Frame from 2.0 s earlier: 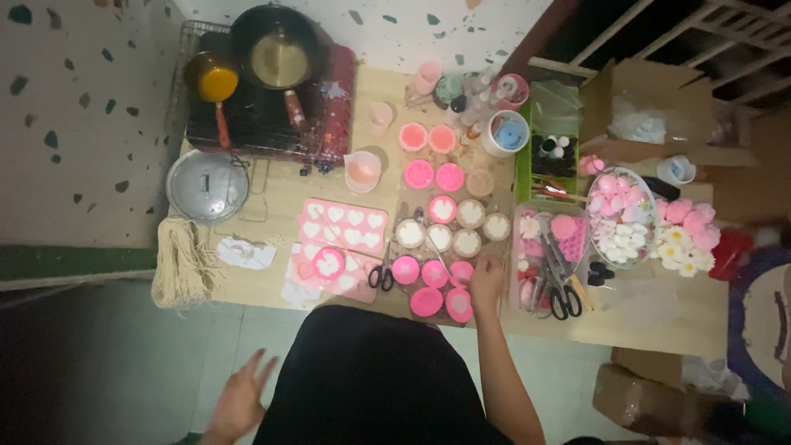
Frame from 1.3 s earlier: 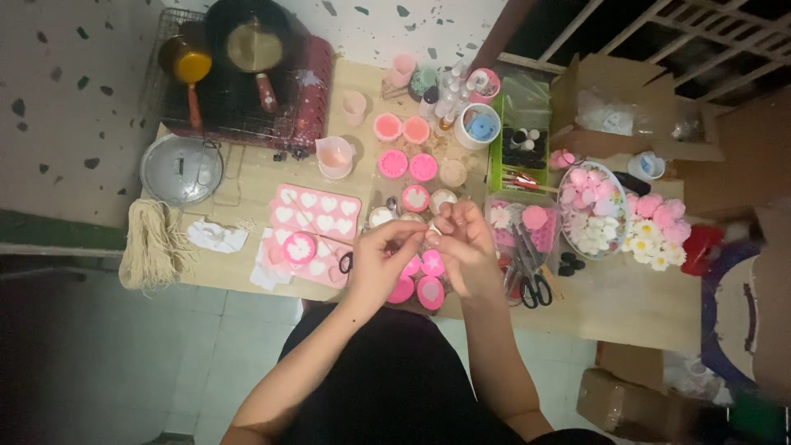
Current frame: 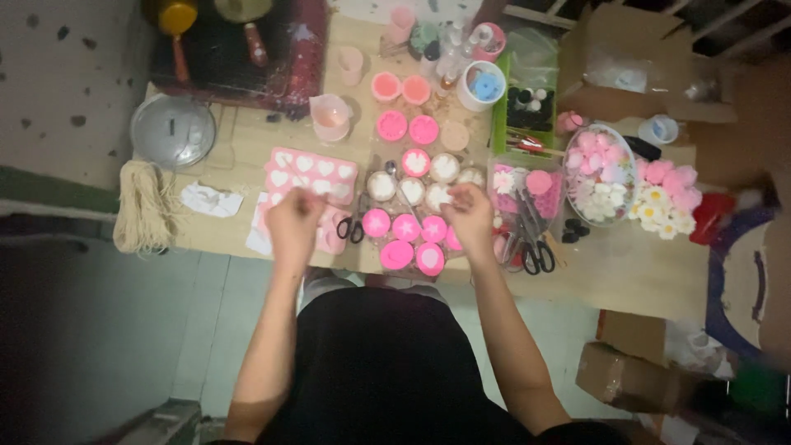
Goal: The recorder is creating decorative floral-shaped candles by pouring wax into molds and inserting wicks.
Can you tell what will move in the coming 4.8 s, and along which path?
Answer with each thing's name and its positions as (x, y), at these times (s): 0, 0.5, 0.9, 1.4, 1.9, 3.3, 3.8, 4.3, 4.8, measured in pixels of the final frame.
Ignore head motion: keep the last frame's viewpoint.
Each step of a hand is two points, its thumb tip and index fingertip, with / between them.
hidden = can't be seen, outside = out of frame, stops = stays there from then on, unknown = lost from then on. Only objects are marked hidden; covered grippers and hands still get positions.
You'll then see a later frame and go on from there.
long wooden skewer: (317, 191) (317, 193) (311, 188) (324, 190) (350, 194) (324, 274) (315, 274) (315, 229) (337, 193)
short candle wick: (446, 201) (431, 236) (439, 227) (430, 218) (458, 207) (457, 204) (457, 209) (460, 197) (459, 186)
left hand: (323, 198)/(318, 205) (337, 211)/(324, 209) (325, 196)/(330, 198) (330, 194)/(324, 197) (374, 182)/(375, 189) (393, 234)/(376, 231) (394, 237)/(374, 233) (385, 210)/(368, 203) (377, 179)/(372, 178)
right hand: (441, 206)/(446, 194) (432, 239)/(432, 231) (443, 235)/(439, 227) (435, 221)/(433, 213) (456, 221)/(499, 185) (456, 213)/(502, 204) (461, 218)/(503, 204) (460, 217)/(494, 196) (470, 196)/(494, 162)

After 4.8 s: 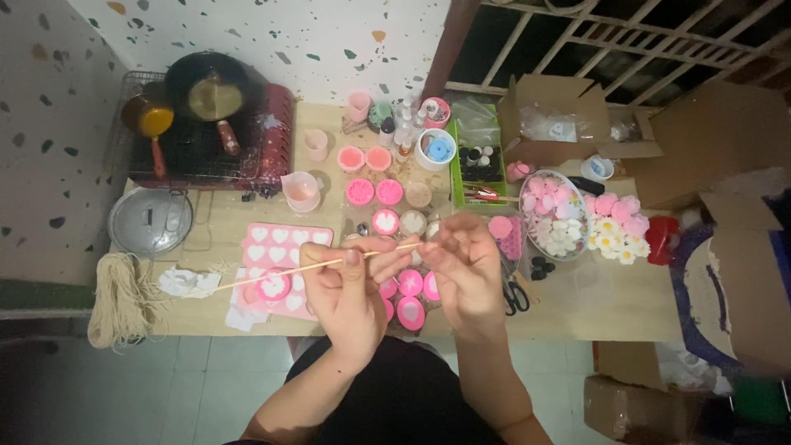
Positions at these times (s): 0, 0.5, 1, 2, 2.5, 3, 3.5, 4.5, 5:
round pink silicone flower mold: (274, 286) (274, 286) (274, 286) (274, 286) (274, 286) (274, 286) (281, 284) (363, 235) (386, 232)
white wax daisy candle: (274, 286) (274, 286) (274, 286) (274, 286) (274, 286) (274, 286) (281, 285) (364, 234) (387, 233)
long wooden skewer: (319, 266) (300, 288) (303, 334) (351, 250) (446, 290) stops
left hand: (350, 251)/(346, 250) (357, 259)/(346, 259) (371, 276)/(358, 276) (364, 252)/(353, 249) (411, 303)/(416, 289) (283, 372)/(276, 380) (287, 308)/(257, 293) (359, 243)/(350, 229) (387, 230)/(397, 218)
right hand: (434, 254)/(449, 222) (432, 252)/(448, 228) (430, 254)/(455, 232) (440, 257)/(451, 239) (484, 270)/(474, 276) (555, 319)/(553, 307) (479, 298)/(478, 289) (438, 247)/(439, 245) (410, 248)/(406, 249)

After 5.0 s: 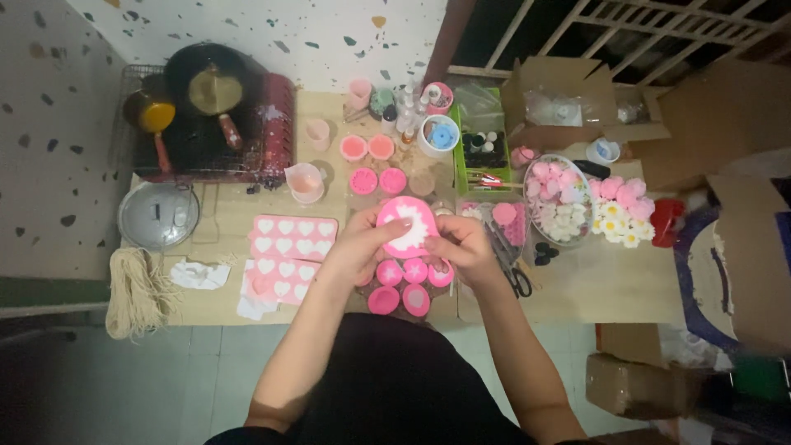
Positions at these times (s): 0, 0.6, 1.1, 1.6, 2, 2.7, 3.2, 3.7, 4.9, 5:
round pink silicone flower mold: (407, 227) (415, 240) (421, 233) (423, 248) (424, 253) (425, 219) (420, 248) (412, 229) (412, 235) (413, 235)
white wax daisy candle: (408, 229) (416, 242) (423, 234) (423, 250) (421, 255) (425, 216) (421, 248) (415, 230) stops
left hand: (405, 223)/(414, 210) (417, 243)/(423, 232) (428, 230)/(431, 222) (425, 248)/(434, 236) (424, 260)/(438, 240) (425, 218)/(413, 205) (420, 247)/(432, 236) (411, 227)/(422, 215) stops
right hand: (427, 241)/(423, 242) (434, 252)/(439, 249) (441, 244)/(441, 242) (444, 259)/(447, 267) (433, 257)/(446, 255) (429, 229)/(428, 220) (440, 251)/(435, 251) (435, 229)/(423, 226) (430, 240)/(431, 242) (433, 242)/(433, 245)

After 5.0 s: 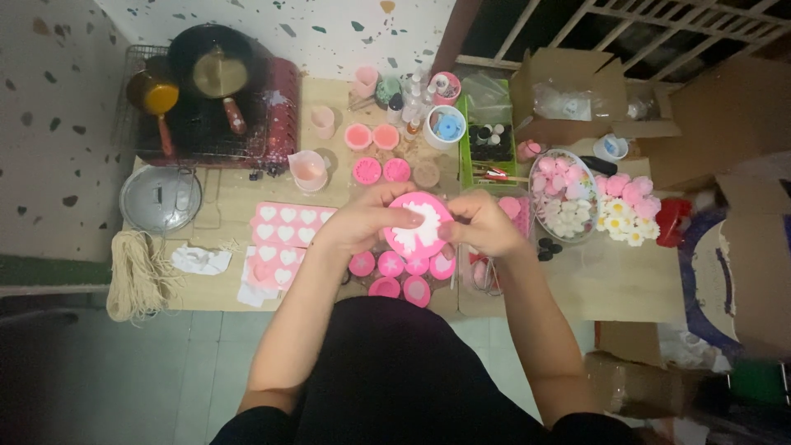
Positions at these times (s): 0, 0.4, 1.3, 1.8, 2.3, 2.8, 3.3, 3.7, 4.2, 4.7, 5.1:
round pink silicone flower mold: (418, 225) (413, 214) (413, 207) (420, 223) (393, 197) (379, 188) (386, 190) (396, 199) (414, 208) (484, 214) (579, 227)
white wax daisy candle: (419, 226) (416, 214) (415, 207) (421, 222) (395, 195) (377, 186) (386, 189) (395, 203) (415, 211) (488, 218) (581, 229)
left hand: (417, 220)/(424, 207) (413, 208)/(423, 194) (411, 203)/(412, 191) (414, 212)/(427, 207) (387, 188)/(391, 179) (355, 171)/(371, 168) (359, 176)/(376, 170) (374, 187)/(385, 183) (392, 194)/(405, 193) (463, 202)/(470, 201) (548, 205)/(559, 204)
right hand: (438, 233)/(437, 236) (445, 221)/(430, 217) (426, 231)/(421, 219) (435, 251)/(429, 237) (496, 200)/(488, 198) (512, 184)/(508, 211) (474, 226)/(489, 220) (395, 224)/(406, 192) (394, 226)/(448, 174) (466, 235)/(527, 187) (568, 245)/(629, 207)

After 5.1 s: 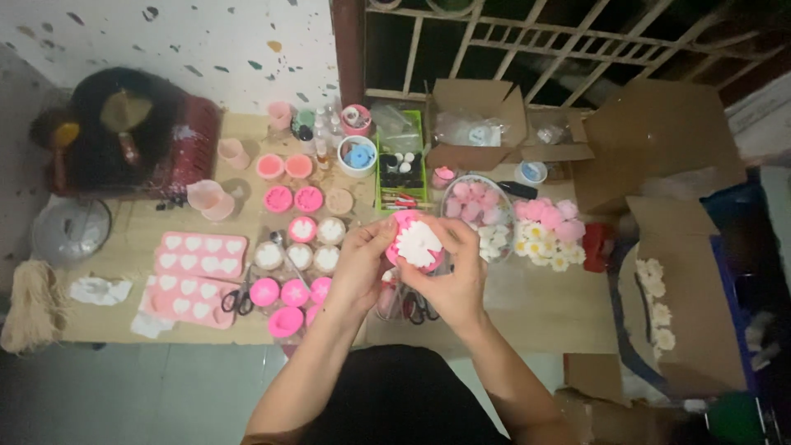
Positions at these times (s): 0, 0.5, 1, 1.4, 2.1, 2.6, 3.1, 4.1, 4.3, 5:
round pink silicone flower mold: (415, 242) (457, 249) (487, 253) (511, 258) (527, 269) (333, 278) (274, 314) (176, 369) (182, 356) (135, 358)
white wax daisy candle: (418, 244) (448, 247) (476, 251) (497, 257) (559, 254) (596, 266) (565, 268) hidden hidden hidden
left hand: (391, 222)/(408, 221) (428, 227)/(442, 230) (455, 237)/(468, 239) (475, 247)/(487, 244) (506, 261)/(504, 260) (320, 281)/(326, 275) (229, 339)/(241, 326) (159, 383)/(169, 372) (163, 368)/(173, 364) (114, 373)/(123, 373)
right hand: (399, 259)/(445, 220) (444, 268)/(489, 230) (475, 269)/(526, 231) (502, 271)/(558, 239) (614, 255)/(588, 230) (614, 258)/(601, 256) (557, 258)/(559, 262) (386, 213)/(380, 209) (268, 268)/(267, 266) (207, 277)/(201, 272)

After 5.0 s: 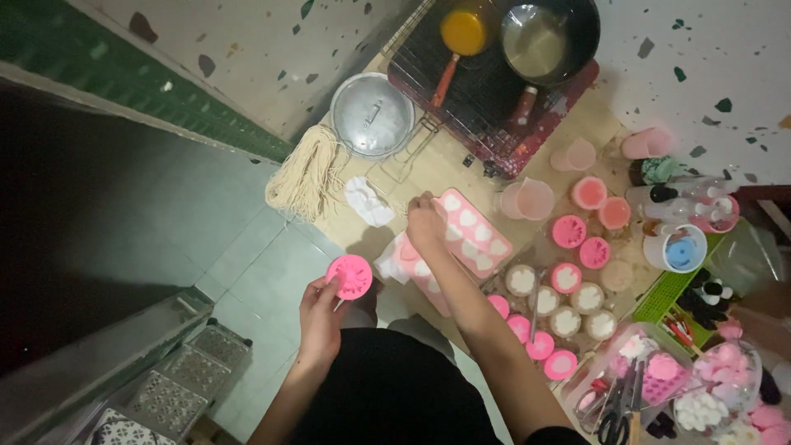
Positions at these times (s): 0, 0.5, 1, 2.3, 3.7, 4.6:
round pink silicone flower mold: (350, 277) (474, 231) (642, 331) (609, 326) (626, 345) (672, 397)
long wooden skewer: hidden hidden hidden (559, 394) outside outside
left hand: (331, 280)/(332, 279) (454, 235)/(451, 219) (615, 315)/(618, 299) (609, 322)/(612, 297) (625, 343)/(630, 316) (666, 391)/(684, 366)
right hand: (417, 217)/(415, 208) (512, 256)/(511, 245) (666, 364)/(684, 367) (548, 423)/(544, 420) outside/(655, 444) outside

